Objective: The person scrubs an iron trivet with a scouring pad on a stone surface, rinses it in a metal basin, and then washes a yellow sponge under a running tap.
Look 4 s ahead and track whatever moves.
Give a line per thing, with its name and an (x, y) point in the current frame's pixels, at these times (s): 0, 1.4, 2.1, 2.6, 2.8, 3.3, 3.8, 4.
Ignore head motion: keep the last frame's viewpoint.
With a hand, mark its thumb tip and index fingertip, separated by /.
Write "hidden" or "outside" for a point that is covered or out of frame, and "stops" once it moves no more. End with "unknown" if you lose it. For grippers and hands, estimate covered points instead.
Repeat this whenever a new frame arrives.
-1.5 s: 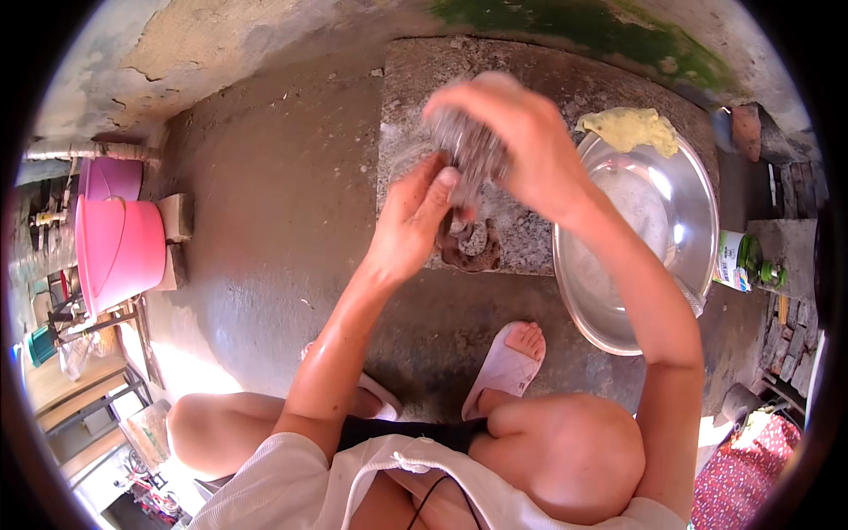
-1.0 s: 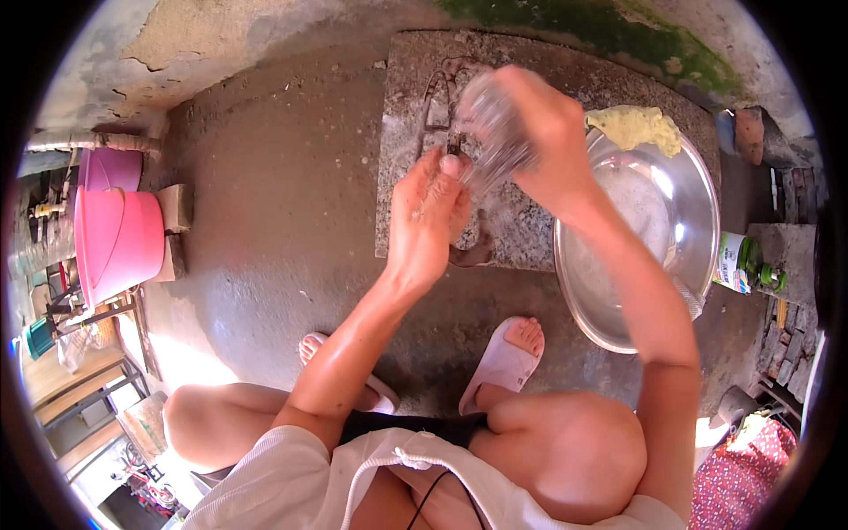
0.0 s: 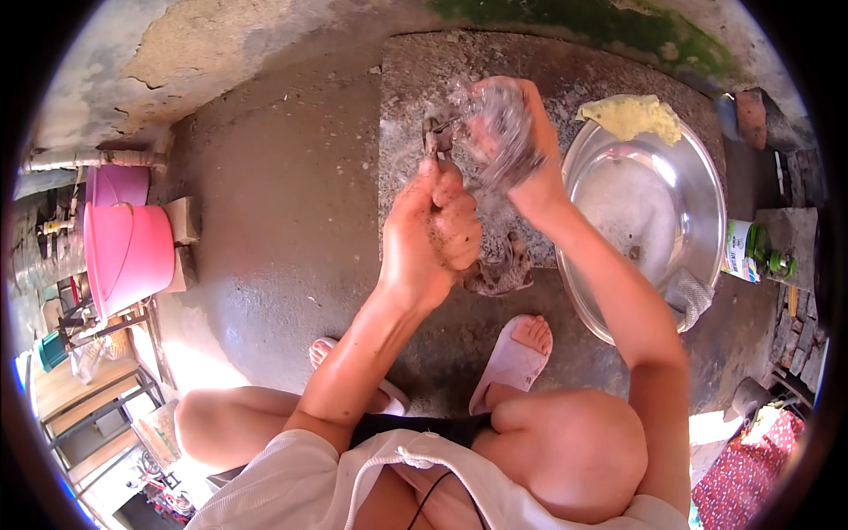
round iron stove trivet: (485, 192) (457, 159) (462, 156) (447, 156) (441, 158) (458, 185) (483, 194) (474, 191)
steel wool scouring pad: (504, 130) (488, 67) (471, 60) (524, 119) (466, 154) (468, 127) (526, 121) (497, 143)
left hand: (423, 156)/(435, 196) (446, 193)/(432, 225) (458, 155)/(466, 184) (416, 138)/(433, 171) (430, 149)/(444, 177) (430, 158)/(444, 182) (431, 164)/(442, 192) (423, 159)/(433, 189)
right hand: (475, 120)/(477, 94) (486, 67)/(484, 32) (458, 72)/(451, 52) (492, 132)/(493, 97) (482, 129)/(473, 84) (457, 124)/(456, 87) (498, 111)/(485, 113) (484, 157)/(495, 113)

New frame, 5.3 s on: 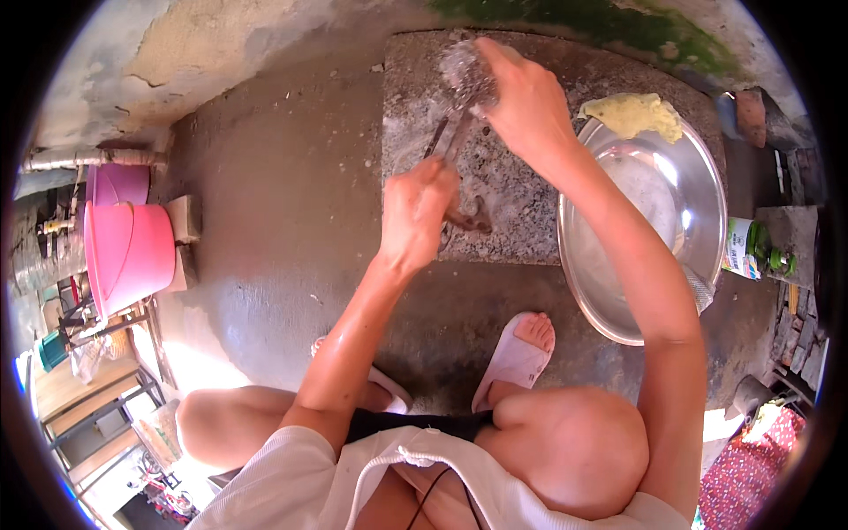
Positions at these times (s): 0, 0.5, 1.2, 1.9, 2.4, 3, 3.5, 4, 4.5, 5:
round iron stove trivet: (453, 152) (456, 177) (468, 177) (481, 178) (453, 166) (471, 146) (460, 148) (436, 151) (442, 156) (476, 169)
steel wool scouring pad: (468, 73) (470, 146) (501, 118) (513, 133) (524, 131) (499, 81) (479, 83) (549, 109) (538, 156) (548, 147)
left hand: (450, 169)/(449, 192) (451, 152)/(464, 171) (460, 161)/(472, 182) (441, 154)/(458, 181) (406, 137)/(418, 171) (462, 156)/(479, 183) (451, 154)/(456, 179) (432, 150)/(445, 186) (445, 167)/(456, 207) (420, 156)/(428, 198)
right hand: (475, 95)/(478, 51) (488, 95)/(468, 74) (499, 128)/(481, 86) (485, 127)/(495, 91) (525, 122)/(515, 109) (501, 97)/(485, 49) (506, 97)/(486, 48) (518, 103)/(517, 82) (471, 146)/(484, 116) (482, 149)/(480, 131)

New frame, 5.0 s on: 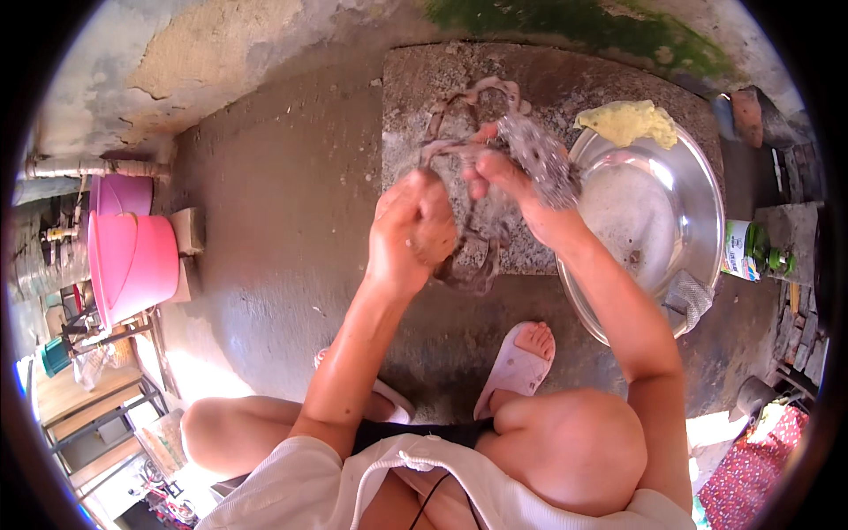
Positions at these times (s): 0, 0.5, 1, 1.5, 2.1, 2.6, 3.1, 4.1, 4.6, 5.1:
round iron stove trivet: (469, 180) (456, 158) (440, 188) (432, 166) (456, 171) (455, 170) (451, 172) (442, 166) (435, 168) (447, 168)
steel wool scouring pad: (538, 156) (457, 245) (420, 142) (677, 170) (535, 149) (507, 95) (507, 120) (497, 186) (477, 183) (468, 228)
left hand: (415, 170)/(423, 209) (411, 148)/(424, 187) (403, 174)/(414, 206) (369, 143)/(371, 165) (401, 157)/(407, 178) (410, 147)/(423, 155) (408, 152)/(422, 164) (401, 146)/(413, 158) (393, 152)/(408, 163) (412, 157)/(426, 167)
right hand: (473, 161)/(472, 143) (454, 219)/(438, 209) (454, 113)/(416, 87) (654, 156)/(657, 151) (536, 160)/(537, 124) (500, 104)/(504, 70) (500, 136)/(504, 134) (509, 204)/(495, 187) (490, 189)/(481, 180) (463, 221)/(464, 217)

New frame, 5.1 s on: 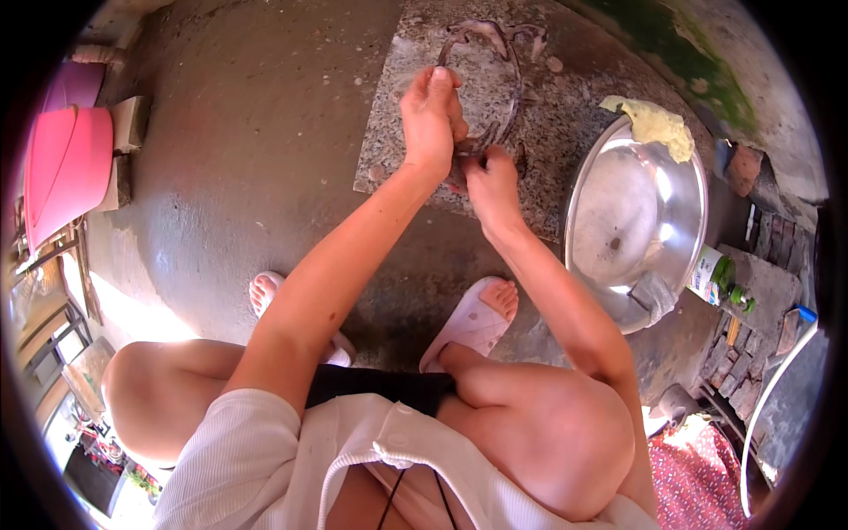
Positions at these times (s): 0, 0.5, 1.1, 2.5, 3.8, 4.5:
round iron stove trivet: (478, 93) (463, 91) (496, 85) (494, 74) (518, 93) (530, 98)
steel wool scouring pad: (466, 164) (508, 133) (530, 118) (612, 60) (592, 58) (542, 117)
left hand: (442, 68)/(454, 84) (411, 67)/(425, 78) (458, 41)/(472, 46) (518, 68)/(524, 80) (544, 96)/(533, 139) (478, 38)/(493, 94)
right hand: (465, 155)/(464, 151) (504, 151)/(497, 123) (532, 124)/(541, 112) (609, 40)/(612, 29) (614, 39)/(581, 26) (539, 118)/(553, 82)

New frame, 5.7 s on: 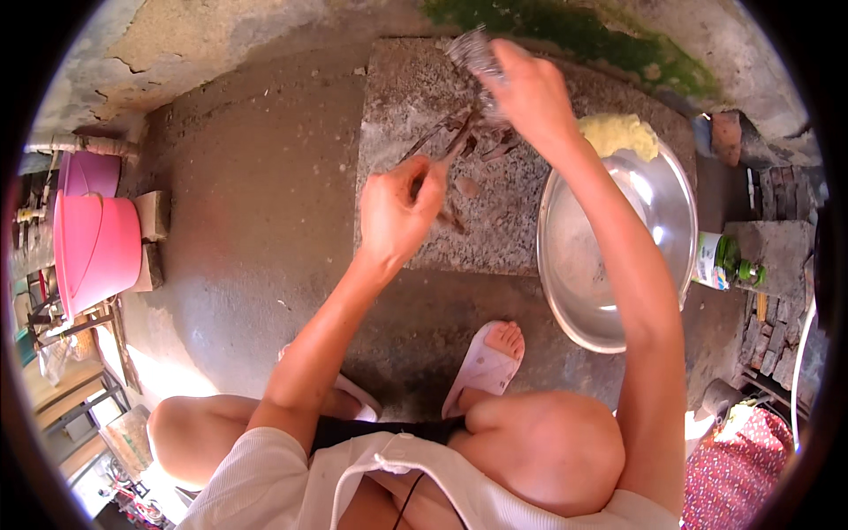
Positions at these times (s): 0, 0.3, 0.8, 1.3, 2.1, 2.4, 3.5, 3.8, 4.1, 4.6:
round iron stove trivet: (448, 159) (432, 157) (438, 153) (435, 153) (457, 148) (456, 156) (471, 174) (457, 178) (452, 179) (469, 177)
steel wool scouring pad: (478, 60) (479, 106) (533, 102) (557, 96) (476, 143) (511, 156) (506, 107) (464, 138) (550, 101) (495, 109)
left hand: (434, 167)/(431, 175) (426, 162)/(419, 179) (418, 156)/(426, 178) (416, 153)/(425, 181) (459, 172)/(454, 190) (445, 165)/(439, 183) (457, 184)/(452, 185) (453, 184)/(449, 184) (435, 170)/(437, 187) (466, 168)/(457, 196)
right hand: (476, 70)/(495, 60) (466, 113)/(483, 83) (517, 90)/(522, 77) (528, 94)/(536, 88) (473, 129)/(460, 160) (494, 161)/(521, 149) (474, 109)/(495, 116) (451, 131)/(466, 107) (533, 95)/(549, 72) (501, 120)/(482, 100)

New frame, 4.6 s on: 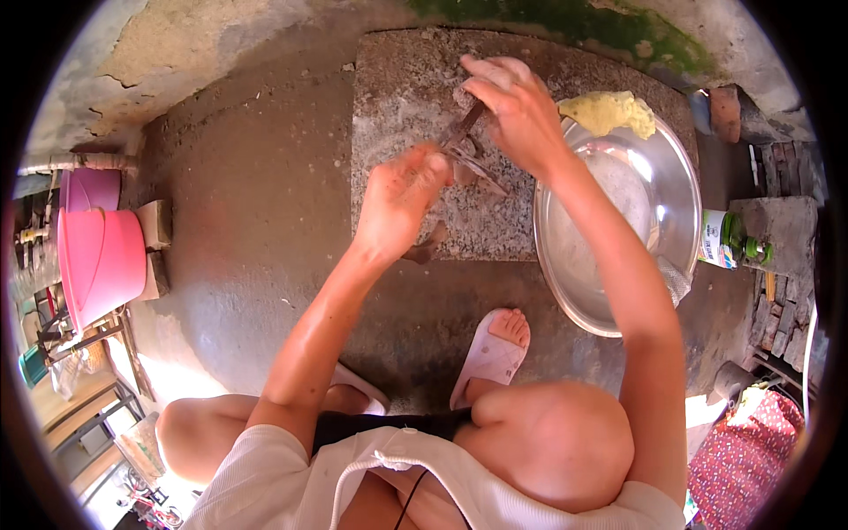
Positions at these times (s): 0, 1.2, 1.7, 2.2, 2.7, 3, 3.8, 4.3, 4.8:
round iron stove trivet: (453, 162) (454, 169) (432, 157) (419, 152) (421, 163) (435, 154) (426, 154) (450, 133) (426, 137)
steel wool scouring pad: (480, 93) (470, 93) (462, 144) (456, 156) (494, 76) (518, 80) (456, 120) (484, 137) (533, 103)
left hand: (448, 152)/(444, 181) (439, 131)/(456, 158) (426, 125)/(444, 149) (398, 118)/(408, 149) (461, 154)/(458, 166) (460, 154)/(459, 160) (445, 136)/(452, 151) (428, 113)/(430, 159) (409, 125)/(415, 156)
right hand: (488, 103)/(465, 85) (461, 104)/(451, 73) (455, 153)/(443, 108) (469, 152)/(449, 124) (462, 81)/(473, 75) (492, 83)/(490, 86) (473, 120)/(437, 81) (465, 133)/(457, 112) (504, 113)/(499, 73)

